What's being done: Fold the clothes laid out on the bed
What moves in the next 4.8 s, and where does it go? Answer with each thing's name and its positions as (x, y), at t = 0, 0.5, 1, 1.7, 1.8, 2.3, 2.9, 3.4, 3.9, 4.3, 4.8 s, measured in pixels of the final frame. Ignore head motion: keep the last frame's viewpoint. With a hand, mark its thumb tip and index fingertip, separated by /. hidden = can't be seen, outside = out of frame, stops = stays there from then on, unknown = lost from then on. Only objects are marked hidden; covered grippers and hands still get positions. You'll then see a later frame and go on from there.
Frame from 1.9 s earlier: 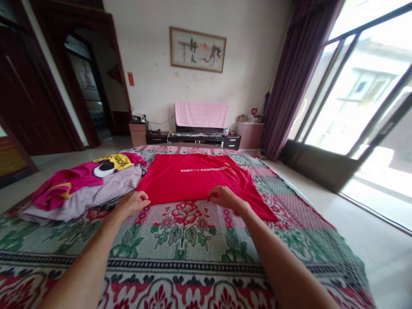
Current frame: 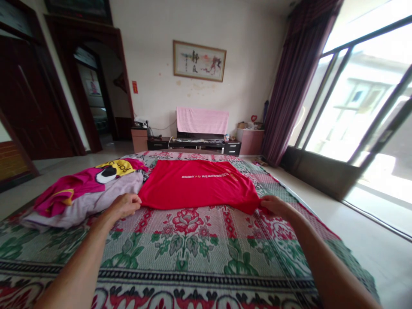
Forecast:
red printed T-shirt: (198, 185) (197, 179) (196, 177) (197, 177) (197, 176) (200, 178) (203, 183) (200, 184) (197, 189) stops
left hand: (138, 206)/(140, 205) (148, 185)/(148, 184) (153, 176)/(150, 173) (145, 191)/(148, 188) (145, 190)/(146, 188) (147, 191)/(151, 190) (149, 197)/(152, 199) (134, 201)/(136, 206) (134, 194)/(132, 198) (158, 196)/(158, 193) (159, 199)/(163, 194)

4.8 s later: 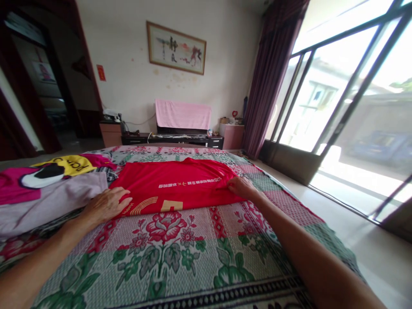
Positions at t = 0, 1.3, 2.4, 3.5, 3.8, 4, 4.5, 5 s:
left hand: (130, 201)/(135, 195) (129, 198)/(125, 196) (129, 197)/(125, 196) (129, 197)/(125, 197) (140, 194)/(142, 184) (173, 198)/(176, 187) (197, 210)/(198, 198) (198, 209)/(198, 198)
right hand: (230, 187)/(227, 187) (253, 188)/(253, 190) (253, 186)/(253, 184) (258, 190)/(256, 191) (254, 187)/(253, 190) (251, 189)/(252, 191) (252, 190)/(255, 194) (248, 184)/(246, 183)

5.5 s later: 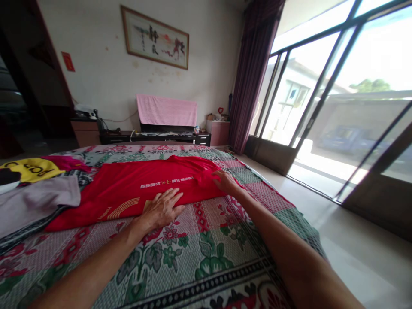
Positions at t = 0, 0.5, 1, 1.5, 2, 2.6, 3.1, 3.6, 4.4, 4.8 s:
left hand: (182, 206)/(182, 194) (183, 206)/(182, 194) (148, 189)/(148, 191) (62, 205)/(78, 197) (45, 212)/(56, 210) (79, 211)/(77, 215) (80, 201)/(81, 201) (90, 197)/(87, 195) (83, 193)/(82, 190) (71, 213)/(83, 204)
right hand: (214, 180)/(211, 176) (197, 178)/(195, 181) (197, 179)/(195, 181) (197, 179)/(195, 181) (197, 178)/(194, 179) (135, 194)/(134, 194) (132, 193)/(132, 196) (132, 195)/(132, 196) (132, 190)/(128, 189) (132, 192)/(127, 189)

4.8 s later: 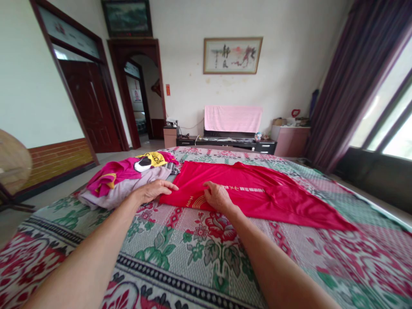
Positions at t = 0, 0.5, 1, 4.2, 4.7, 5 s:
red printed T-shirt: (233, 189) (233, 189) (233, 189) (234, 186) (235, 196) (234, 199)
left hand: (173, 193)/(178, 189) (170, 195)/(176, 190) (170, 195)/(176, 190) (176, 196)/(182, 196) (169, 204)/(170, 206) (168, 208)/(168, 207)
right hand: (208, 190)/(203, 185) (208, 190)/(207, 186) (209, 192)/(207, 187) (315, 214)/(308, 214) (336, 234)/(341, 238) (339, 237)/(344, 241)

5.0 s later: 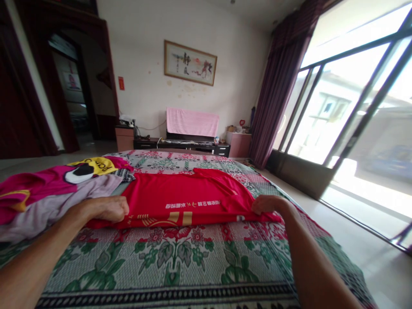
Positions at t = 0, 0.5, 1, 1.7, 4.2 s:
red printed T-shirt: (187, 198) (186, 201) (188, 203) (188, 203) (191, 206)
left hand: (116, 220)/(116, 219) (128, 218)/(115, 226) (147, 215)/(141, 222) (153, 203)/(155, 201) (147, 191)/(146, 186)
right hand: (258, 213)/(260, 215) (252, 203)/(260, 209) (220, 209)/(222, 213) (225, 193)/(223, 194) (250, 189)/(251, 192)

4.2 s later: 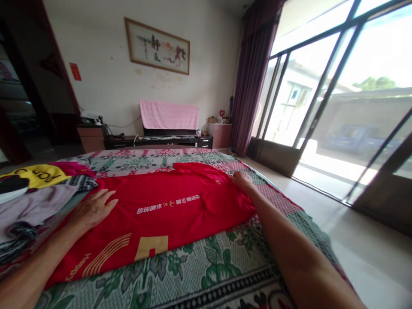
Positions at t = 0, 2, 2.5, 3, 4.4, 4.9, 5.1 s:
left hand: (114, 198)/(114, 191) (185, 197)/(182, 191) (79, 209)/(75, 211) unknown

